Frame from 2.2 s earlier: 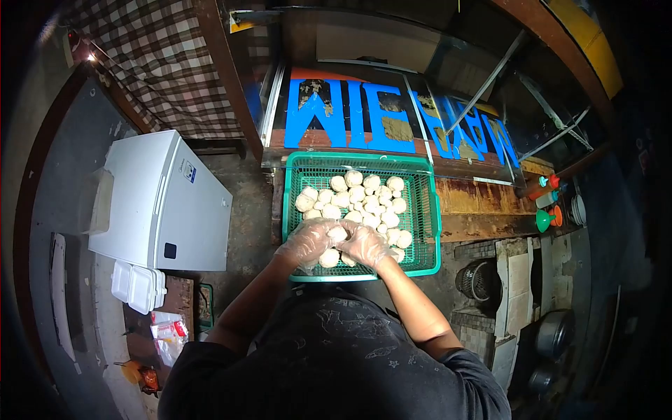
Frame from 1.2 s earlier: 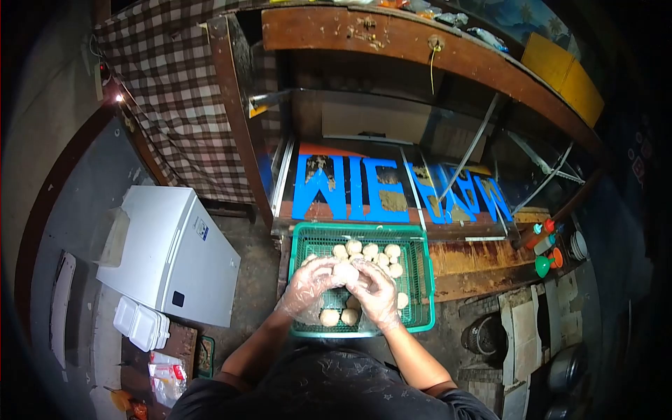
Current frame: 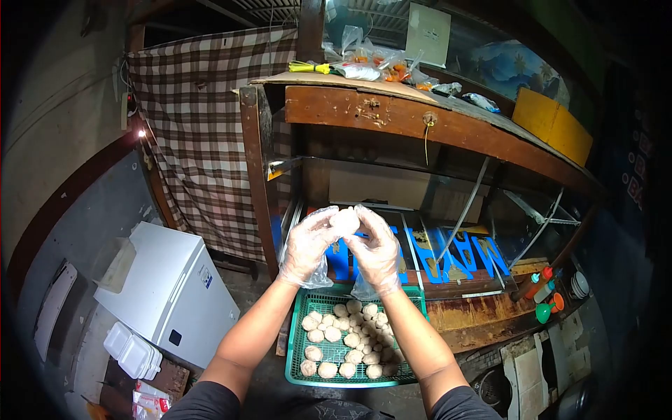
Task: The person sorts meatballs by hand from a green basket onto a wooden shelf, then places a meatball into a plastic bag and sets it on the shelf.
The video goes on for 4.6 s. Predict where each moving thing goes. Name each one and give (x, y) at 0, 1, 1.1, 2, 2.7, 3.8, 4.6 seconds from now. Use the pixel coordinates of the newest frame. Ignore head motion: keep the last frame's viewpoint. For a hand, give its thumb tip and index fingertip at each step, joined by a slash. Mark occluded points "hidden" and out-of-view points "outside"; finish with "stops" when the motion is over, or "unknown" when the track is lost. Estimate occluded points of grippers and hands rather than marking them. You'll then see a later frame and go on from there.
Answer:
pale round meatball: (344, 222) (341, 161) (342, 158) hidden hidden hidden hidden
left hand: (339, 231)/(336, 212) (337, 165)/(331, 156) (337, 163)/(332, 155) (348, 186)/(344, 170) (334, 288)/(334, 268) (343, 346)/(343, 330) (336, 348)/(335, 340)
right hand: (346, 238)/(357, 210) (343, 166)/(351, 154) (344, 164)/(351, 152) (353, 188)/(359, 168) (364, 284)/(370, 263) (356, 346)/(357, 337) (341, 347)/(350, 341)

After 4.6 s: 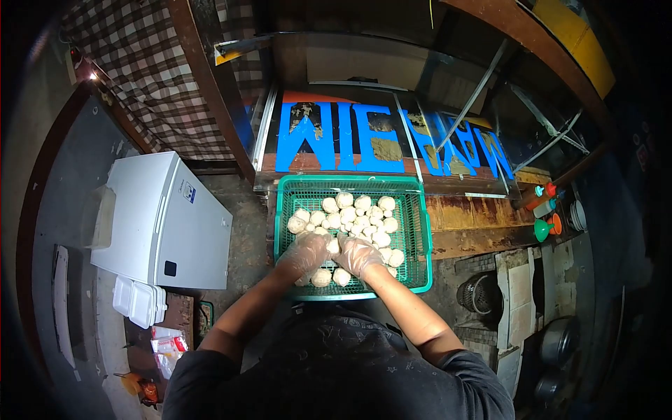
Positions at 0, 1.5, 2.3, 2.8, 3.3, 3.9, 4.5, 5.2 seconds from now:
pale round meatball: (334, 246) (329, 245) (330, 234) (328, 198) (323, 141) (312, 50) (310, 19) hidden
left hand: (328, 252)/(327, 242) (321, 255)/(326, 233) (321, 245)/(321, 217) (315, 212)/(313, 179) (314, 162)/(306, 128) (306, 55)/(297, 44) (302, 26)/(300, 22) (322, 75)/(317, 56)
right hand: (333, 252)/(343, 243) (334, 259)/(338, 237) (334, 252)/(343, 225) (332, 215)/(344, 186) (327, 158)/(339, 129) (309, 58)/(323, 42) (312, 29)/(313, 20) (330, 71)/(337, 51)

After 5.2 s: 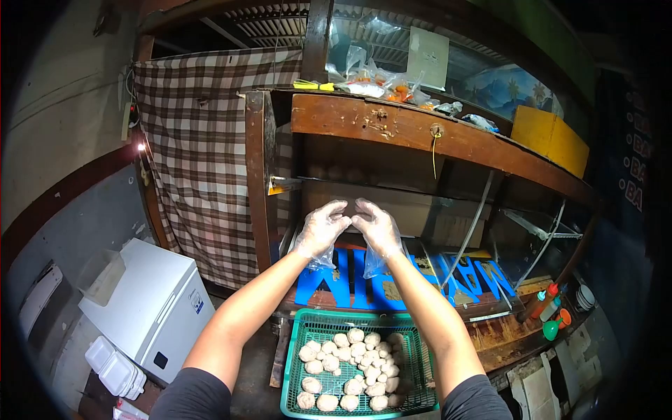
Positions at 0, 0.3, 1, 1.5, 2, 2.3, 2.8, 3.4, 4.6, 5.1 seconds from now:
pale round meatball: (354, 386) (354, 386) (354, 386) (354, 386) (354, 386) (352, 384) (347, 384) (348, 380) (365, 370) (354, 356)
left hand: (348, 221)/(344, 204) (343, 265)/(339, 239) (346, 347)/(347, 327) (343, 376)/(345, 360) (350, 389)/(350, 375) (353, 390)/(354, 377) (350, 389)/(352, 377) (346, 384)/(349, 376) (364, 375)/(366, 361) (350, 366)/(348, 346)
right hand: (354, 218)/(359, 201) (369, 270)/(377, 247) (376, 344)/(379, 326) (363, 371)/(364, 354) (357, 385)/(361, 374) (354, 382)/(355, 379) (345, 387)/(350, 379) (347, 385)/(347, 373) (377, 373)/(372, 357) (360, 362)/(363, 348)

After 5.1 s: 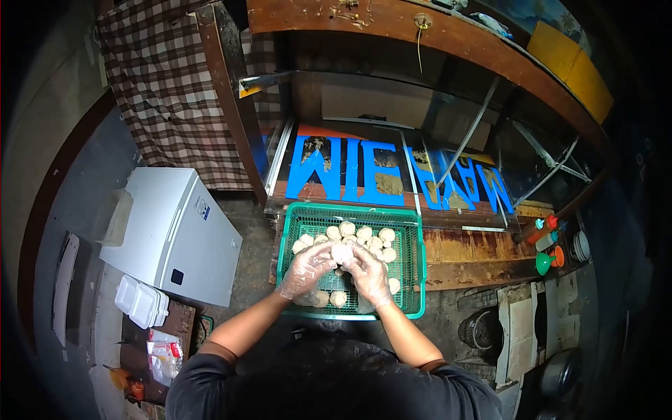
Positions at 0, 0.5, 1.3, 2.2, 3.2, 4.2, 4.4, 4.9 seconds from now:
pale round meatball: (341, 253) (344, 263) (336, 202) (312, 72) hidden hidden hidden hidden
left hand: (333, 264)/(334, 243) (338, 292)/(331, 255) (332, 214)/(329, 189) (310, 74)/(303, 63) (318, 117)/(315, 98) (319, 265)/(320, 242) (321, 277)/(322, 259) (313, 299)/(318, 283)
right hand: (344, 261)/(348, 245) (347, 272)/(350, 253) (341, 214)/(345, 193) (312, 76)/(322, 64) (322, 134)/(325, 109) (339, 271)/(352, 238) (337, 279)/(346, 249) (328, 297)/(329, 276)

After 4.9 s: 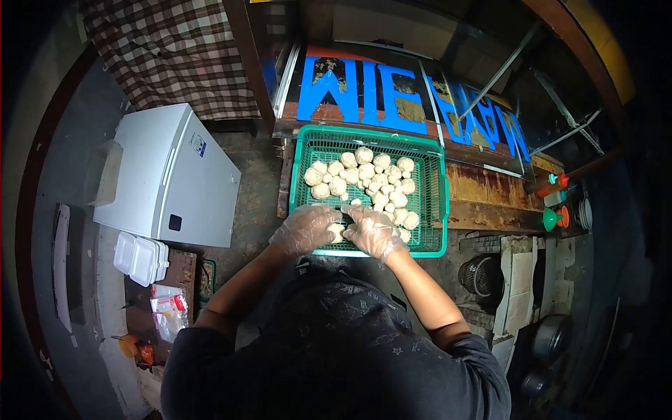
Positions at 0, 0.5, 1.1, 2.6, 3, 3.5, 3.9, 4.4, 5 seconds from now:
pale round meatball: (335, 232) (337, 233) (336, 233) (345, 189) (337, 162) (341, 127) (353, 116) (356, 59) outside
left hand: (331, 234)/(337, 216) (328, 235)/(329, 225) (334, 229)/(331, 228) (342, 201)/(345, 177) (329, 173)/(331, 148) (328, 139)/(326, 116) (340, 129)/(335, 106) (349, 71)/(337, 50) (342, 3)/outside
right hand: (348, 231)/(348, 208) (345, 235)/(343, 218) (337, 239)/(343, 228) (349, 202)/(356, 181) (341, 174)/(350, 154) (348, 140)/(355, 123) (360, 129)/(363, 112) (362, 78)/(368, 51) (345, 7)/outside

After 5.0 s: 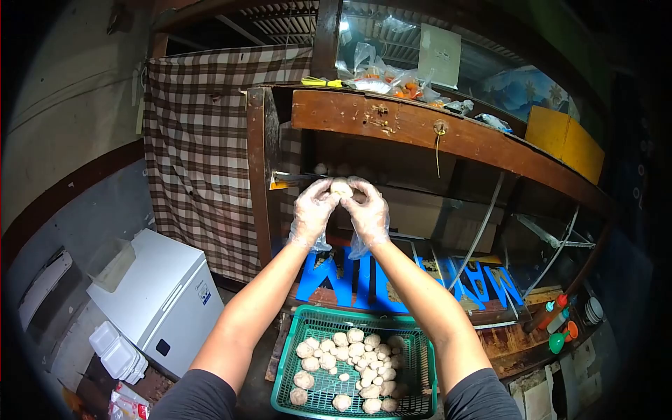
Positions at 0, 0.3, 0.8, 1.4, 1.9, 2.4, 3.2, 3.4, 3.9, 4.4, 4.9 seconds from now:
pale round meatball: (341, 189) (339, 174) hidden hidden hidden hidden hidden hidden hidden hidden hidden
left hand: (339, 197)/(333, 182) (335, 180)/(329, 168) (335, 178)/(332, 163) (340, 217)/(335, 196) (343, 299)/(337, 262) (339, 337)/(335, 304) (337, 380)/(339, 360) (338, 391)/(342, 369) (339, 406)/(344, 387) (345, 404)/(347, 391) (345, 399)/(349, 387)
right hand: (342, 201)/(350, 183) (339, 180)/(343, 167) (337, 178)/(346, 161) (354, 225)/(363, 201) (370, 300)/(382, 270) (375, 334)/(388, 309) (371, 369)/(381, 353) (361, 379)/(371, 362) (342, 399)/(350, 387) (339, 400)/(341, 389) (337, 399)/(339, 388)

